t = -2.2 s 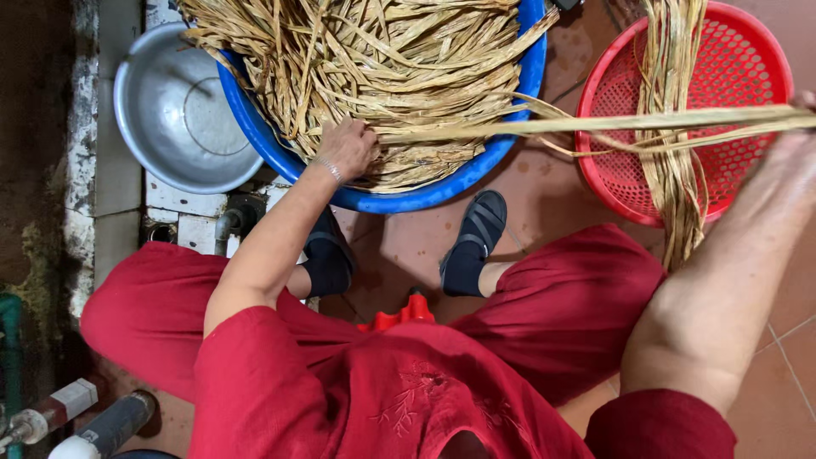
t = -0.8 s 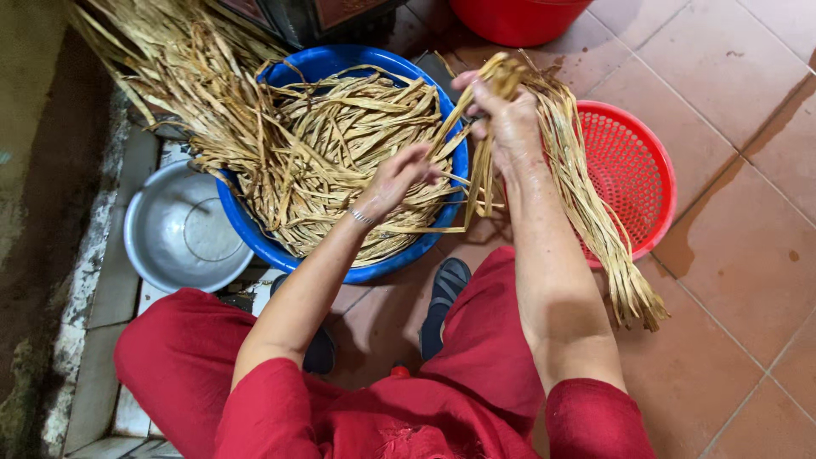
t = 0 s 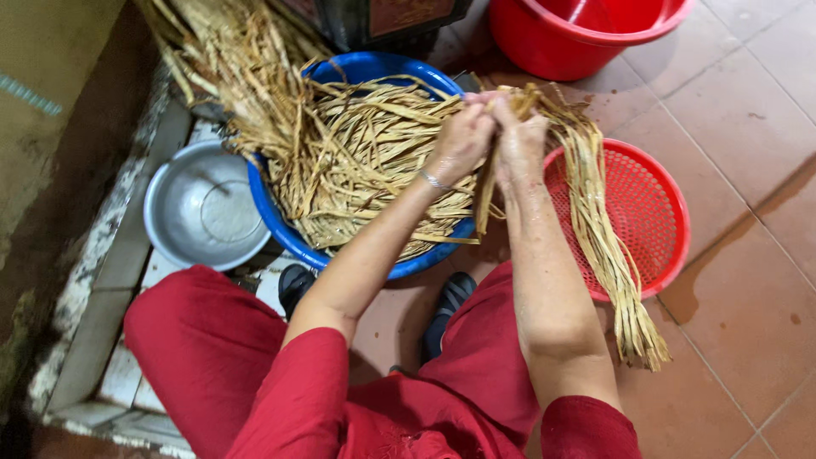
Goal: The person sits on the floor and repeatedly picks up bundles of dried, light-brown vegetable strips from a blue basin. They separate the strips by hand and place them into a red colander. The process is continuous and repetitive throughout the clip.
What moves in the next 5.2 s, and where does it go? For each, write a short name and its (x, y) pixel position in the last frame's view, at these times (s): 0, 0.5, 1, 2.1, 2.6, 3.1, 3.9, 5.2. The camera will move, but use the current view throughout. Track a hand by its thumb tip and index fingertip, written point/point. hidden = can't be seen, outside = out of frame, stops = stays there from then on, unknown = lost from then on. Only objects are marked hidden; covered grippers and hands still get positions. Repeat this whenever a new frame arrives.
bundle of light-brown vegetable strips: (491, 159) (541, 156) (537, 201) (559, 243) (576, 207) (488, 141) (389, 250) (504, 177)
left hand: (488, 113)/(490, 122) (531, 169)/(524, 166) (485, 228)/(483, 225) (360, 260)/(359, 255) (530, 244)/(502, 160) (331, 159)/(333, 157) (350, 249)/(368, 223) (359, 199)/(364, 196)
right hand: (497, 97)/(486, 96) (600, 91)/(590, 98) (669, 134)/(661, 134) (722, 208)/(712, 207) (686, 186)/(676, 183) (597, 132)/(593, 121) (412, 231)/(409, 218) (706, 140)/(694, 152)

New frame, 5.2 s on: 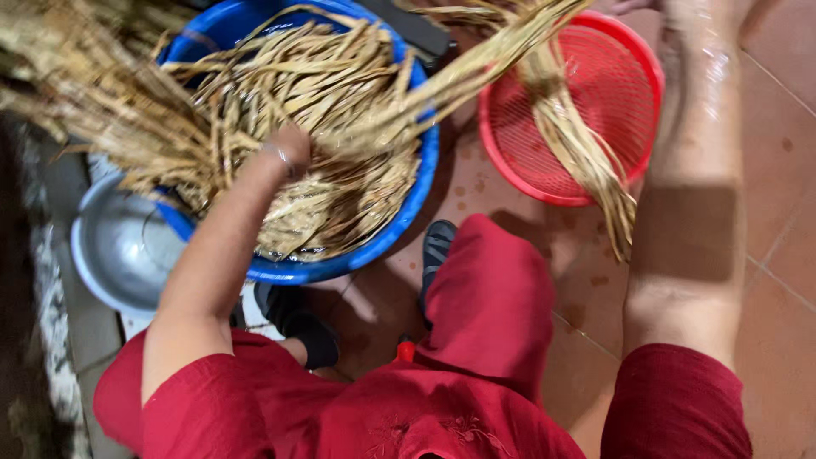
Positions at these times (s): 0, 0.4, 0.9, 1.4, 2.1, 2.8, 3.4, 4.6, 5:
bundle of light-brown vegetable strips: (453, 83) (605, 98) (580, 171) hidden hidden hidden hidden hidden hidden
bundle of light-brown vegetable strips: hidden hidden hidden hidden hidden (353, 111) (350, 101) (445, 84) (462, 107)
left hand: (303, 162)/(308, 157) (410, 72)/(412, 26) (330, 199)/(329, 187) (321, 247)/(310, 228) (371, 195)/(363, 181) (353, 138)/(361, 133) (348, 107)/(364, 103) (436, 104)/(433, 110) (417, 169)/(412, 174)
right hand: outside (739, 185)/(721, 186) (649, 256)/(651, 255) (648, 253)/(652, 252) (468, 91)/(458, 87) (360, 98)/(352, 94) (351, 82)/(343, 87) outside outside

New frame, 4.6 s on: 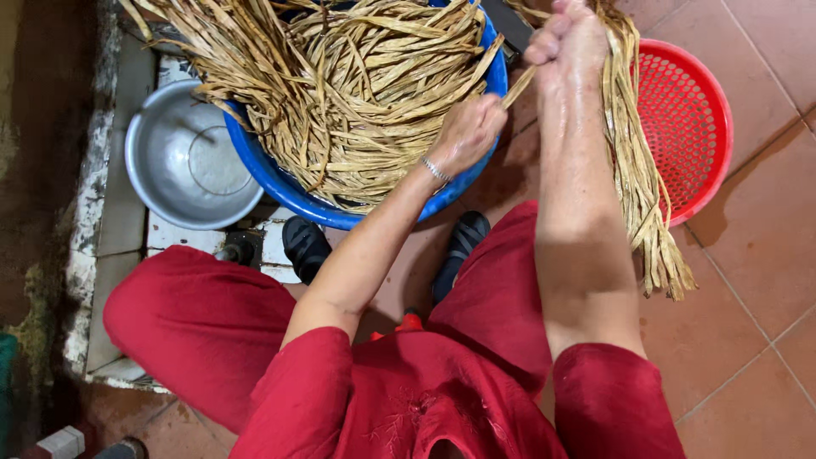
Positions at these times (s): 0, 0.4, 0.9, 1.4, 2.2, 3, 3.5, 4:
bundle of light-brown vegetable strips: (516, 89) (525, 116) (540, 132) (544, 107) (488, 83) (435, 51) (459, 76) (491, 68)
left hand: (502, 106)/(497, 111) (466, 161)/(460, 165) (418, 186)/(412, 185) (337, 171)/(336, 153) (395, 155)/(391, 143) (379, 69)/(381, 80) (477, 38)/(473, 71) (484, 68)/(492, 69)
right hand: outside outside/(640, 3) (732, 32)/(709, 40) (745, 42)/(724, 48) outside (463, 29)/(466, 27) (467, 30)/(448, 31) (522, 6)/(507, 18)

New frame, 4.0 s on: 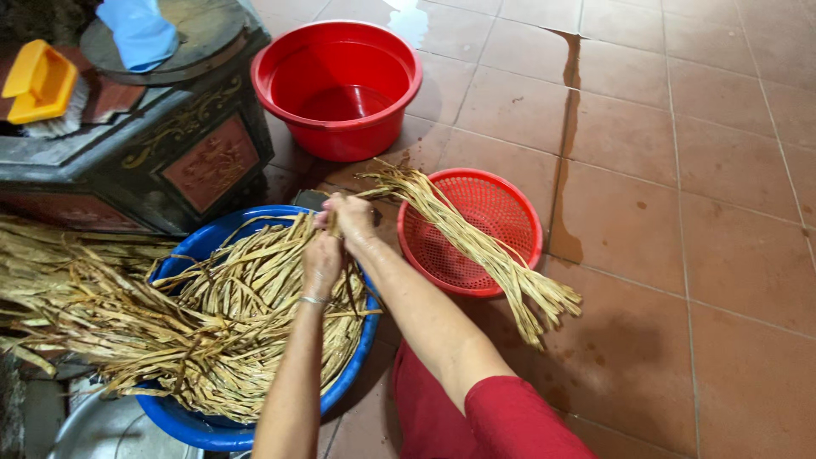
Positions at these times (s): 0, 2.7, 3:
bundle of light-brown vegetable strips: (334, 236) (359, 261) (339, 256)
left hand: (329, 238)/(337, 235) (310, 320)/(314, 319) (304, 284)/(308, 282)
right hand: (330, 197)/(325, 206) (360, 174)/(356, 184) (301, 228)/(307, 237)

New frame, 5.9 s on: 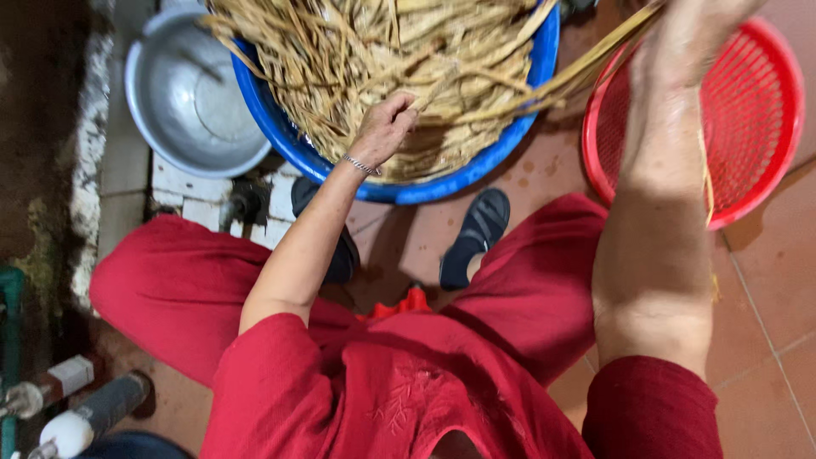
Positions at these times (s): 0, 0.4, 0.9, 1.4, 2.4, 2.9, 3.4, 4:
bundle of light-brown vegetable strips: hidden (540, 56) (542, 68) (585, 56) (595, 83) (578, 83) (556, 83) (555, 60)
left hand: (418, 109)/(421, 109) (500, 10)/(507, 25) outside/(547, 1) (552, 86)/(547, 85) (382, 140)/(381, 135) (432, 152)/(433, 142) (455, 76)/(454, 74) outside/(548, 28)

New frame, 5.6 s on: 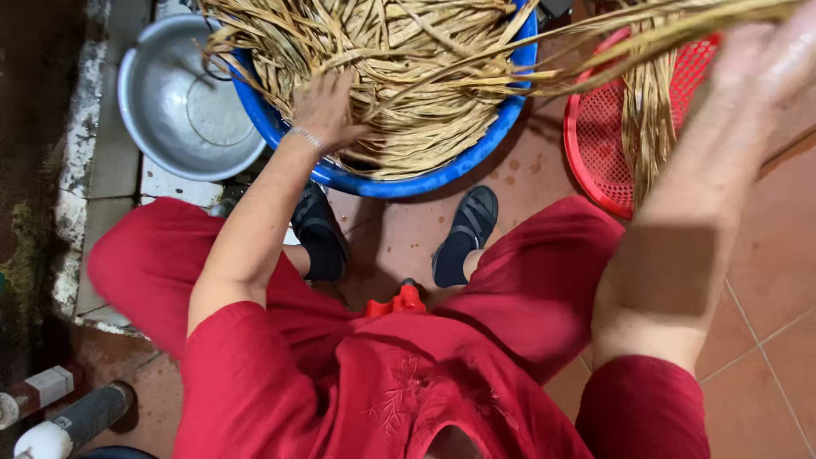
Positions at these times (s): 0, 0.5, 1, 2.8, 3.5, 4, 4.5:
bundle of light-brown vegetable strips: (612, 54) outside (435, 44) (555, 42) (610, 190) (623, 160) (623, 160)
left hand: (372, 134)/(357, 72) (528, 47)/(521, 20) (339, 50)/(366, 15) (478, 31)/(473, 30) (543, 123)/(554, 106) (501, 103)/(500, 88) (538, 131)/(539, 96)

